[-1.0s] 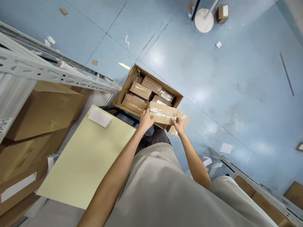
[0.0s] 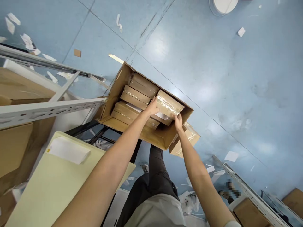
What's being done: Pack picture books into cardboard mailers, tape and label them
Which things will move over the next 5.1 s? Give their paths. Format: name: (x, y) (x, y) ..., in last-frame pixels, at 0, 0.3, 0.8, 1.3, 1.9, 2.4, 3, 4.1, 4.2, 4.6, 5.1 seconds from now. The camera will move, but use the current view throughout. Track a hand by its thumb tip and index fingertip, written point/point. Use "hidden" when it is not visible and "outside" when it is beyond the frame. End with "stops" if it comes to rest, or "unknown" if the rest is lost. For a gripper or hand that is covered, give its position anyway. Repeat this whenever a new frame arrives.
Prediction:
left hand: (160, 109)/(160, 98) (152, 123)/(150, 113) outside/(113, 220) outside outside outside outside outside outside outside outside
right hand: (174, 114)/(178, 110) (173, 114)/(177, 110) (129, 187)/(133, 168) outside outside outside unknown

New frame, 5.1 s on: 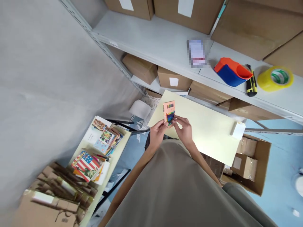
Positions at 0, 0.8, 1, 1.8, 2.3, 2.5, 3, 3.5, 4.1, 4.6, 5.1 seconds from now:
small pink picture book: (169, 113) (170, 117) (163, 114) (170, 120) (173, 117) (172, 121) (165, 116) (169, 120) (171, 122) (168, 119) (167, 120)
left hand: (169, 122)/(170, 120) (162, 122)/(164, 122) (163, 122)/(163, 119) (163, 122)/(164, 121) (173, 129)/(171, 122) (164, 124)/(164, 120) (165, 126)/(165, 123) (162, 124)/(160, 118) (159, 123)/(161, 125) (159, 123)/(158, 121) (158, 121)/(158, 124)
right hand: (173, 121)/(171, 119) (174, 118)/(170, 116) (174, 119)/(173, 113) (178, 121)/(175, 119) (174, 124)/(171, 123) (178, 123)/(174, 122) (171, 127)/(169, 119) (175, 124)/(171, 122) (177, 123)/(173, 124) (176, 121)/(176, 115) (175, 121)/(173, 123)

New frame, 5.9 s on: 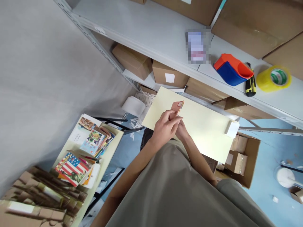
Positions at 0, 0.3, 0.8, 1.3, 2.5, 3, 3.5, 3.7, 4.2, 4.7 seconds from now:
small pink picture book: (177, 109) (168, 111) (168, 105) (168, 100) stops
foldable brown cardboard mailer: (21, 221) (21, 221) (21, 221) (21, 221) outside outside (91, 193) (146, 163) (196, 132) (199, 127)
left hand: (177, 121)/(183, 118) (165, 113)/(168, 108) (155, 112)/(156, 107) (127, 128)/(128, 122) outside outside (77, 179)/(99, 162) (127, 148)/(136, 137) (179, 120)/(175, 113) (185, 117)/(182, 115)
right hand: (169, 117)/(168, 117) (171, 117)/(174, 117) unknown

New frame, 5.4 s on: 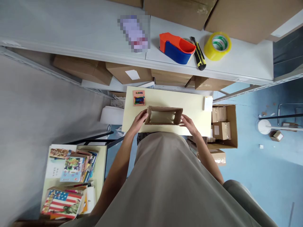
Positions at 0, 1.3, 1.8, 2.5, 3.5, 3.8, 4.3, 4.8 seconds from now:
left hand: (148, 113)/(149, 109) (154, 112)/(152, 108) (152, 112)/(151, 114) (151, 114)/(148, 110) (152, 119)/(153, 116) (151, 117)/(153, 116) (150, 118)/(153, 117) (154, 90)/(159, 89)
right hand: (181, 116)/(178, 114) (175, 114)/(180, 115) (175, 115)/(180, 121) (177, 116)/(179, 117) (176, 119)/(173, 116) (175, 117)/(173, 115) (176, 118)/(173, 114) (179, 80)/(180, 71)

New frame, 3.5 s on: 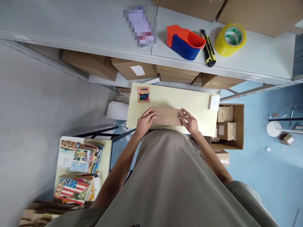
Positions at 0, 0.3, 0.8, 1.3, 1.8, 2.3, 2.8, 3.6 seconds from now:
foldable brown cardboard mailer: (167, 117) (168, 116) (167, 116) (164, 118) (164, 118) (164, 118) (164, 118) (160, 114)
orange and blue tape dispenser: (186, 43) (186, 43) (186, 43) (186, 43) (174, 50) (162, 107) (159, 119) (156, 122)
left hand: (155, 116)/(156, 113) (155, 115)/(157, 113) (154, 116)/(157, 114) (159, 88)/(164, 86) (164, 79)/(167, 74) (160, 119)/(159, 118) (142, 120)/(148, 113) (141, 114)/(144, 116)
right hand: (180, 117)/(177, 114) (179, 116)/(177, 113) (180, 116)/(178, 112) (186, 78)/(186, 68) (177, 63)/(180, 56) (160, 116)/(161, 110) (162, 127)/(166, 119) (158, 124)/(174, 123)

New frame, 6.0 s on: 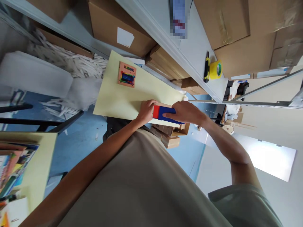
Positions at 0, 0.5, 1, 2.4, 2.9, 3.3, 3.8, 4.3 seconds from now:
foldable brown cardboard mailer: (161, 110) (161, 111) (164, 111) (166, 111) (179, 115) (179, 115) (168, 112) (174, 105)
orange and blue tape dispenser: (167, 114) (176, 114) (182, 114) (172, 114) (195, 75) (199, 50) stops
left hand: (156, 113)/(159, 107) (157, 114)/(154, 109) (159, 113)/(153, 108) (158, 114)/(154, 108) (194, 86)/(198, 80) (192, 76)/(195, 66) (157, 110)/(150, 110) (156, 108)/(152, 104)
right hand: (161, 116)/(176, 118) (172, 116)/(184, 118) (183, 116)/(188, 117) (175, 116)/(174, 117) (196, 87)/(196, 82) (205, 65)/(206, 55) (168, 112)/(171, 108) (176, 113)/(175, 106)

